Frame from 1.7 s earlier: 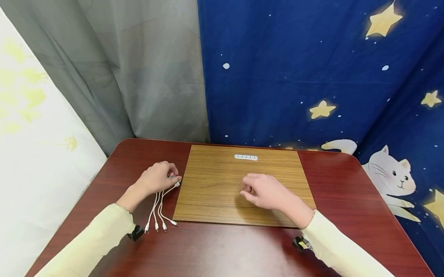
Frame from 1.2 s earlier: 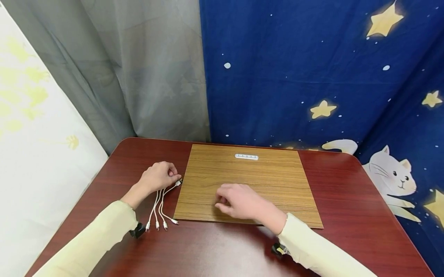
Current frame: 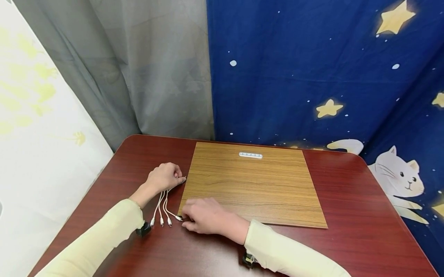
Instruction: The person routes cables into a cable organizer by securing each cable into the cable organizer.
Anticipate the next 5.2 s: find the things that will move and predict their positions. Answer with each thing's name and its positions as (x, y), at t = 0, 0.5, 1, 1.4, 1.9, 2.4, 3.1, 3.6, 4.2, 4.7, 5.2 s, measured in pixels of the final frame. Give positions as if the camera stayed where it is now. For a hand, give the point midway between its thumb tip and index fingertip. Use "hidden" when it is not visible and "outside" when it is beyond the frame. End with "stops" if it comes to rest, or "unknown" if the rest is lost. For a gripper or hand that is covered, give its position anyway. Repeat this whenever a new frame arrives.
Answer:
short white USB cable: (166, 198) (166, 198) (167, 198) (169, 197) (172, 193) (178, 188) (184, 185) (190, 182) (195, 179) (205, 177) (211, 176)
left hand: (177, 180) (177, 180) (177, 181) (178, 178) (176, 171) (176, 163) (179, 160) (183, 157) (187, 153) (201, 151) (207, 150)
right hand: (182, 225) (179, 225) (177, 222) (178, 222) (179, 222) (186, 218) (195, 217) (199, 214) (206, 211) (213, 210) (219, 209)

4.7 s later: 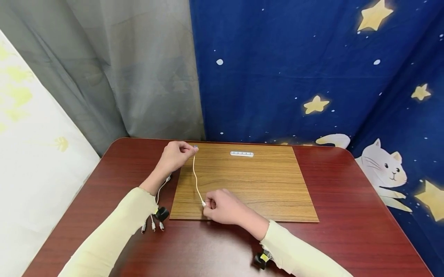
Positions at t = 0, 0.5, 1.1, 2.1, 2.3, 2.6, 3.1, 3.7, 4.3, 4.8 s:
short white USB cable: (196, 178) (202, 177) (210, 176) (219, 173) (219, 173) (219, 173) (218, 173) (222, 172) (224, 171) (225, 171)
left hand: (191, 152) (198, 151) (206, 150) (217, 146) (217, 147) (217, 147) (216, 147) (219, 147) (222, 147) (225, 147)
right hand: (205, 211) (211, 209) (217, 210) (220, 207) (221, 207) (221, 207) (224, 206) (228, 205) stops

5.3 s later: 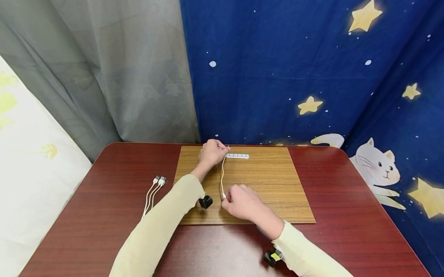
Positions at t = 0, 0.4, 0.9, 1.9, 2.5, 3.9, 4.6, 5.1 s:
short white USB cable: (223, 174) (223, 173) (223, 172) (227, 171) stops
right hand: (225, 204) (225, 201) (225, 199) (231, 198) (233, 196) (235, 194) (232, 196) (231, 196)

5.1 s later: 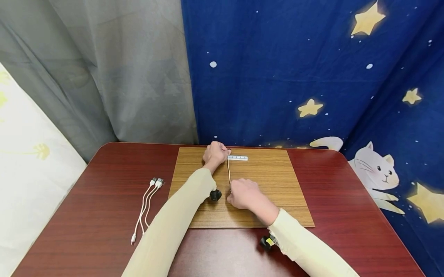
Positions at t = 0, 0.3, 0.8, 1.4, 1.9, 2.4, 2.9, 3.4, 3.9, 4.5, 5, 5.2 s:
left hand: (225, 152) (225, 152) (225, 153) (220, 146) (216, 148) (211, 153) (198, 156) (183, 162) (172, 166) (162, 174) (157, 181) (156, 182)
right hand: (230, 199) (230, 199) (227, 199) (224, 193) (222, 192) (218, 191) (211, 193) (204, 201) (195, 206) (185, 212) (175, 219) (174, 220)

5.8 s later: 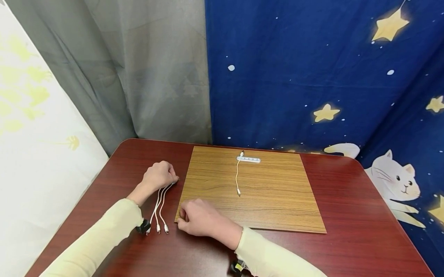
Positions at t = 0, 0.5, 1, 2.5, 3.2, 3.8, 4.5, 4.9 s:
short white USB cable: (162, 205) (162, 205) (162, 205) (169, 200) (174, 193) (179, 188) (182, 189) (186, 185)
left hand: (170, 179) (170, 180) (170, 180) (172, 174) (172, 166) (175, 161) (178, 161) (181, 158)
right hand: (178, 222) (170, 226) (164, 231) (171, 229) (177, 221) (182, 217) (184, 217) (189, 215)

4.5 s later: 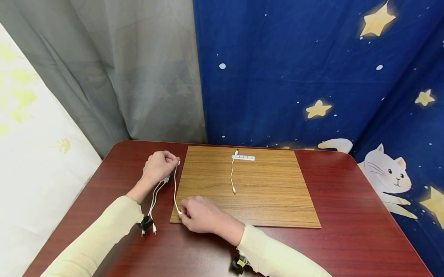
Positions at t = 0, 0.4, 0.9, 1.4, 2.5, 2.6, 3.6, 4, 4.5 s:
short white USB cable: (176, 189) (179, 185) (185, 184) (187, 183) (193, 181) (193, 181) (199, 179) (202, 178) (203, 177)
left hand: (172, 161) (175, 158) (181, 157) (184, 156) (190, 154) (190, 154) (195, 153) (197, 151) (199, 151)
right hand: (179, 217) (183, 215) (189, 213) (192, 213) (197, 210) (198, 210) (204, 208) stops

